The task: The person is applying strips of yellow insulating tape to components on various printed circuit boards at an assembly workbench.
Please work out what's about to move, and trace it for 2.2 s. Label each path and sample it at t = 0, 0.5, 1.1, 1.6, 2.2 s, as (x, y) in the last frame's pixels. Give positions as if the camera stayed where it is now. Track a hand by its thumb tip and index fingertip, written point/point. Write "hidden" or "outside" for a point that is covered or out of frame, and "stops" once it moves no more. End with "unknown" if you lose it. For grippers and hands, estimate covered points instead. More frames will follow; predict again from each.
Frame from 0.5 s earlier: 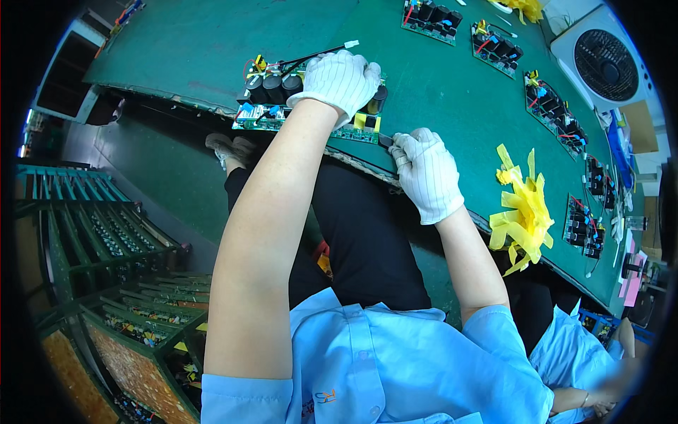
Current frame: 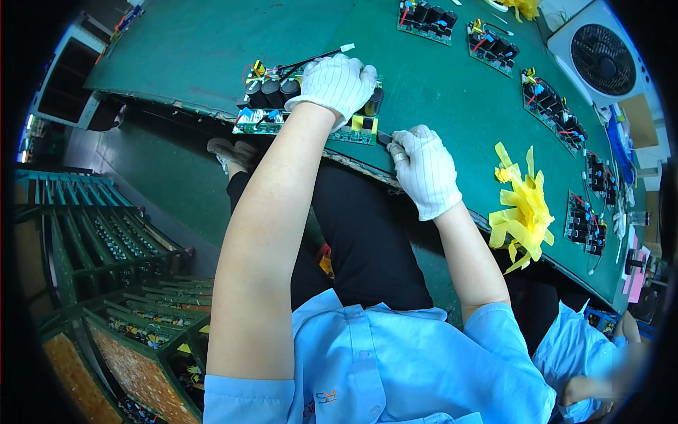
strip of yellow tape: (373, 116) (373, 116) (371, 114) (370, 111) (530, 141)
right hand: (396, 147)/(397, 140) (394, 150)/(396, 143) (394, 143)/(381, 125) (393, 127)/(381, 115) (551, 163)/(544, 146)

